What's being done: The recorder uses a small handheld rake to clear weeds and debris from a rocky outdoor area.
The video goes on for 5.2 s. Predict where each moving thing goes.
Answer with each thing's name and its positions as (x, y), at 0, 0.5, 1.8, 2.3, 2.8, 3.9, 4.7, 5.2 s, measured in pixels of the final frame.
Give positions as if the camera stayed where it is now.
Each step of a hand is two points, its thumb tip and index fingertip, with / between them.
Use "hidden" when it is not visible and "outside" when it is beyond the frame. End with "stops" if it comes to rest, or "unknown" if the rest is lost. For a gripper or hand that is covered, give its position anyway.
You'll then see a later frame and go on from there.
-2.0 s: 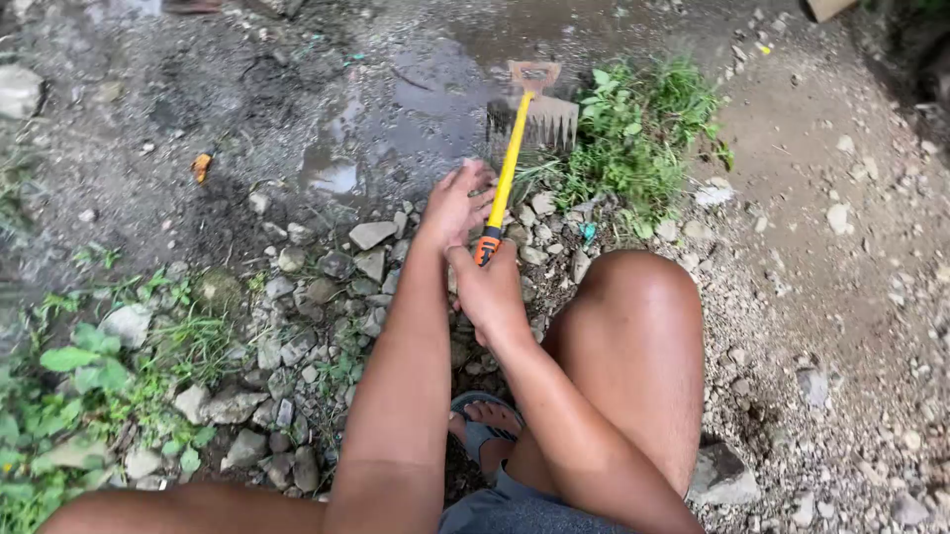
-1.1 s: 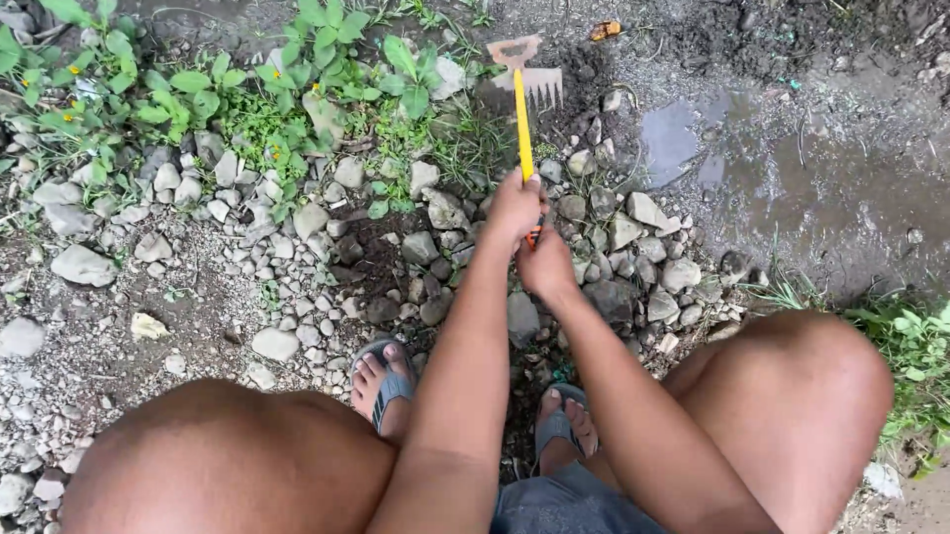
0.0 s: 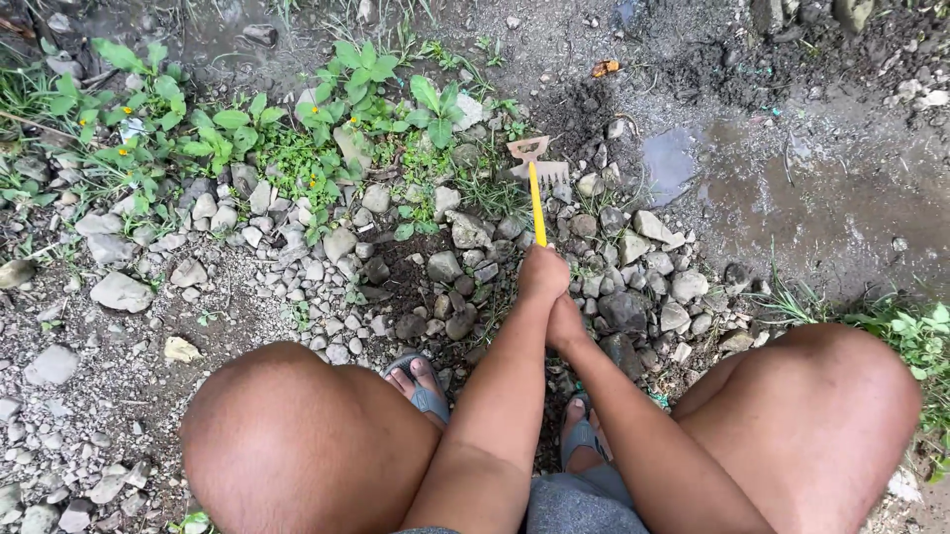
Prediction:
yellow-handled hand rake: (539, 223) (569, 174) (584, 173) (550, 190) (507, 174) (526, 174) (529, 161) (543, 214)
left hand: (552, 245)/(547, 253) (579, 207)/(571, 216) (579, 216)/(570, 222) (558, 220)/(557, 230) (523, 208)/(534, 223) (535, 206)/(528, 209) (547, 197)/(540, 199) (562, 255)/(550, 255)
right hand: (525, 310)/(537, 293) (553, 271)/(560, 259) (547, 284)/(553, 275) (542, 276)/(552, 271) (532, 255)/(533, 258) (520, 249)/(527, 238) (525, 238)/(537, 226) (532, 287)/(544, 275)

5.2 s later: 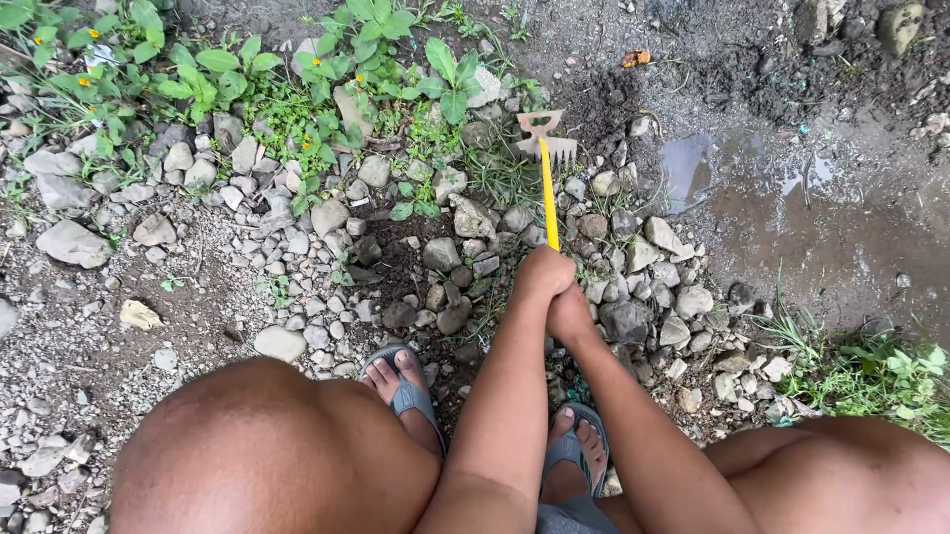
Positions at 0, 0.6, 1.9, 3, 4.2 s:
yellow-handled hand rake: (551, 212) (544, 161) (547, 179) (577, 202) (551, 210)
left hand: (567, 259)/(553, 256) (553, 208)/(546, 212) (554, 216)/(548, 231) (588, 243)/(581, 256) (558, 241)/(553, 260)
right hand: (531, 289)/(544, 277) (526, 243)/(537, 222) (530, 247)/(538, 236) (558, 288)/(570, 283) (526, 285)/(539, 279)

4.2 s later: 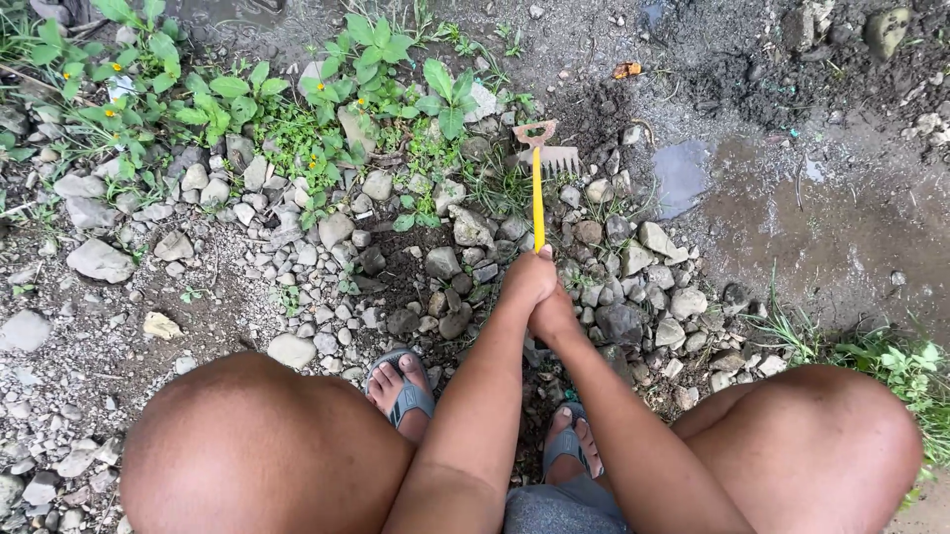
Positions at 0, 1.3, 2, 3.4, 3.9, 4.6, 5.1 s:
yellow-handled hand rake: (539, 217) (540, 245) (615, 259) hidden hidden hidden hidden
left hand: (546, 246)/(543, 264) (560, 285)/(549, 294) (575, 312)/(571, 334) unknown
right hand: (516, 289)/(529, 282) (535, 336)/(534, 345) (613, 333)/(603, 362) unknown

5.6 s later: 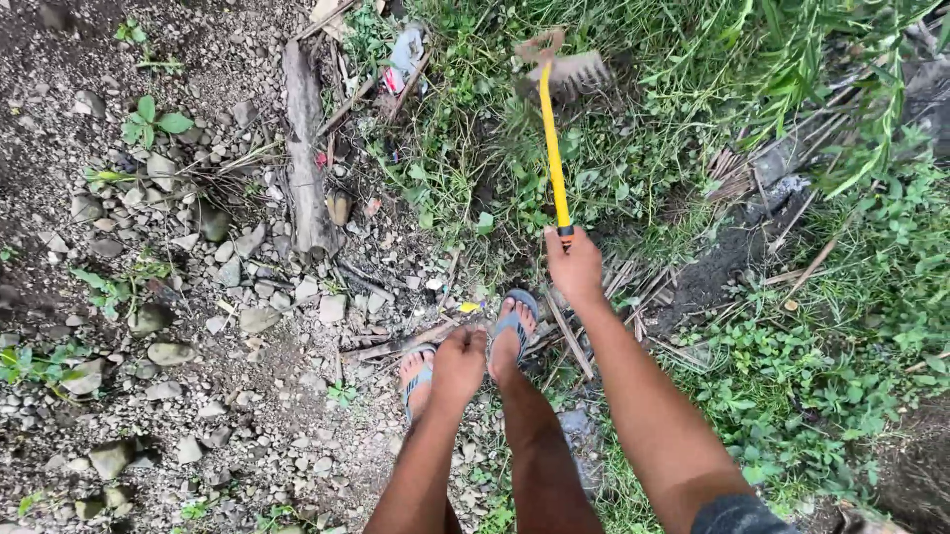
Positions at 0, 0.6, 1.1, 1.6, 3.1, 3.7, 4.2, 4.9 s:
yellow-handled hand rake: (557, 166) (555, 164) (563, 197) (542, 273) (513, 405) outside outside outside
left hand: (481, 334)/(481, 336) (487, 334)/(486, 334) (493, 336)/(493, 335) (485, 369)/(489, 374) (484, 444)/(482, 440) outside outside outside
right hand: (549, 231)/(564, 242) (554, 237)/(567, 234) (534, 268)/(544, 277) (515, 337)/(519, 347) (501, 429)/(495, 439) outside outside outside

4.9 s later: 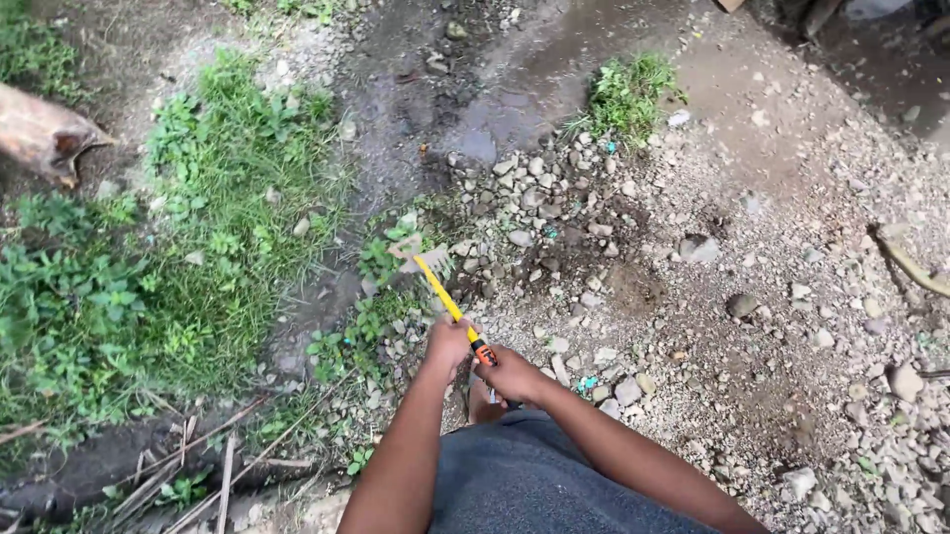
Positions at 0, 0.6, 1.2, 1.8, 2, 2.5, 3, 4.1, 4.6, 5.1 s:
yellow-handled hand rake: (445, 298) (556, 197) (606, 129) (726, 78) (752, 53) outside outside outside outside outside
left hand: (464, 318)/(467, 320) (568, 228)/(567, 235) (610, 163)/(607, 170) (732, 100)/(723, 111) (760, 79)/(746, 90) outside outside outside outside outside
right hand: (473, 369)/(481, 369) (572, 261)/(571, 267) (627, 167)/(627, 178) (741, 115)/(735, 125) (778, 87)/(768, 97) outside outside outside outside outside

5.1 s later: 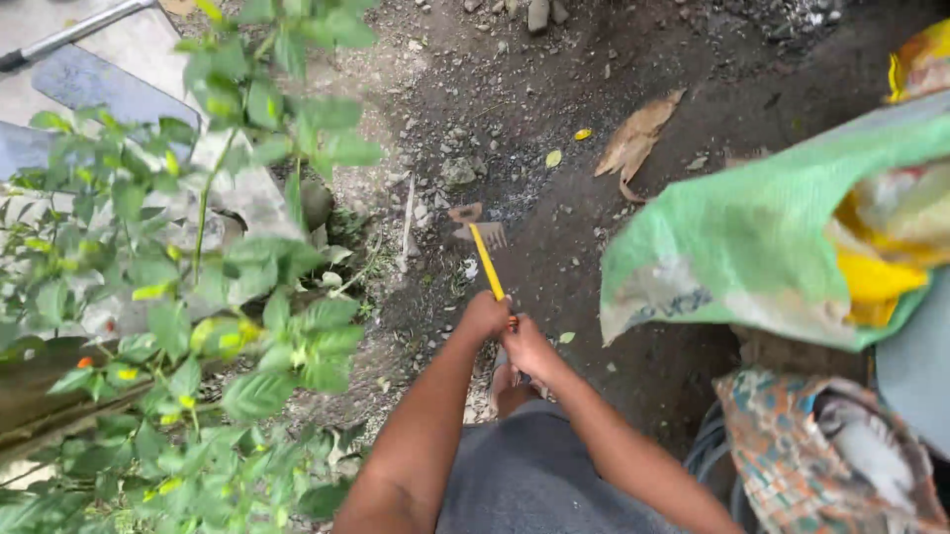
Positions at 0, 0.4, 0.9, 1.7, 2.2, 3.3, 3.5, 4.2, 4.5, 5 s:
yellow-handled hand rake: (488, 268) (473, 155) (404, 48) outside outside outside outside (254, 29) (265, 43) (284, 58)
left hand: (509, 299)/(499, 306) (495, 181)/(489, 197) (428, 65)/(428, 87) outside outside (256, 5)/outside (258, 28)/(267, 24) (269, 32)/(278, 26) (279, 40)/(285, 41) (296, 54)/(306, 58)
right hand: (497, 328)/(503, 333) (482, 200)/(490, 202) (417, 71)/(428, 78) outside outside outside outside (293, 13)/(302, 18) (302, 26)/(310, 32) (318, 50)/(324, 53)

